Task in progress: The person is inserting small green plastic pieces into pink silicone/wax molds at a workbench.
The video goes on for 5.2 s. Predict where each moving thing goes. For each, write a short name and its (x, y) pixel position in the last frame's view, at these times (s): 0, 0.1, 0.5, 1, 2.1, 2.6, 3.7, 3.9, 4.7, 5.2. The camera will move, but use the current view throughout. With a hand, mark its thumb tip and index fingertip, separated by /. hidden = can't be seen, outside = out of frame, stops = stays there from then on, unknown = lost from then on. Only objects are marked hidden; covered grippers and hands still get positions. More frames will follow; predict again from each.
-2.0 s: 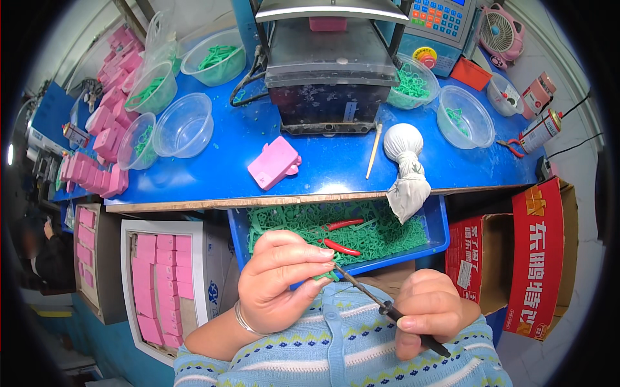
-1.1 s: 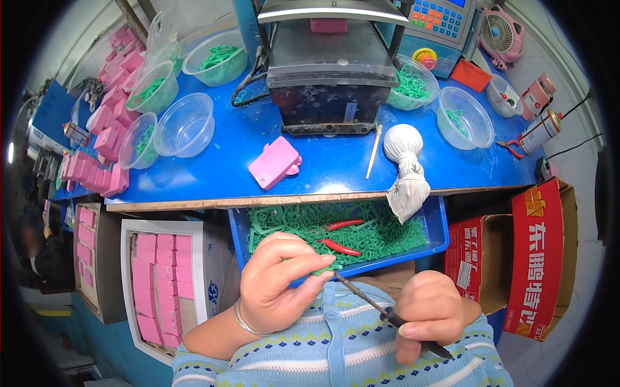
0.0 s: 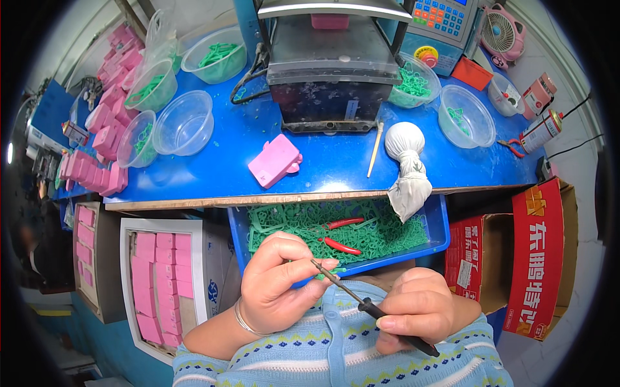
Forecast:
black-handled metal file: (372, 309) (371, 309) (385, 310) (374, 312) (369, 309) (377, 311) (379, 312) (379, 312) (388, 318) (387, 318)
right hand: (369, 332)/(379, 320) (369, 332)/(378, 319) (385, 344)/(398, 324) (374, 333)/(381, 324) (368, 333)/(374, 321) (372, 332)/(376, 322) (378, 331)/(388, 325) (377, 331)/(387, 325) (395, 354)/(404, 325) (394, 352)/(401, 325)

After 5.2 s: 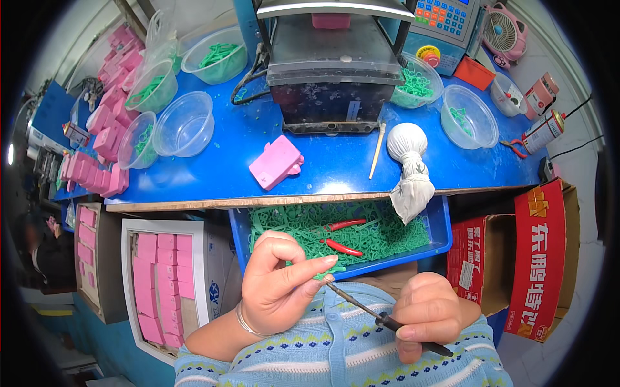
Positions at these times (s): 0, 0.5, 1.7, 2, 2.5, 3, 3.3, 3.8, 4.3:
black-handled metal file: (388, 322) (391, 322) (391, 319) (390, 318) (398, 316) (390, 310) (396, 318) stops
right hand: (395, 355)/(402, 329) (400, 354)/(409, 330) (398, 349)/(407, 326) (397, 347)/(404, 324) (403, 341)/(414, 326) (393, 324)/(403, 314) (397, 345)/(415, 326) stops

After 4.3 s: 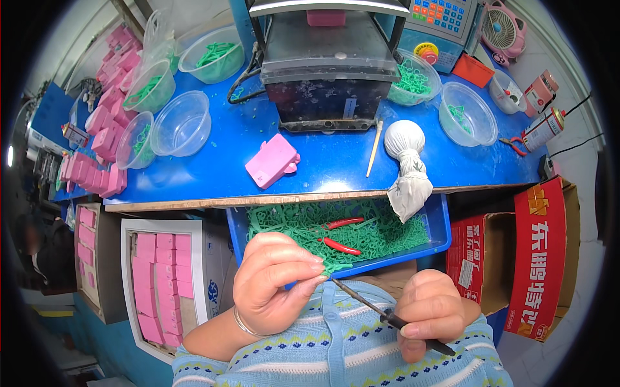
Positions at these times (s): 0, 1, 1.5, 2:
black-handled metal file: (391, 318) (399, 304) (377, 308) (375, 307)
right hand: (395, 350)/(408, 326) (400, 338)/(415, 320) (374, 331)/(386, 320) (372, 330)/(382, 320)

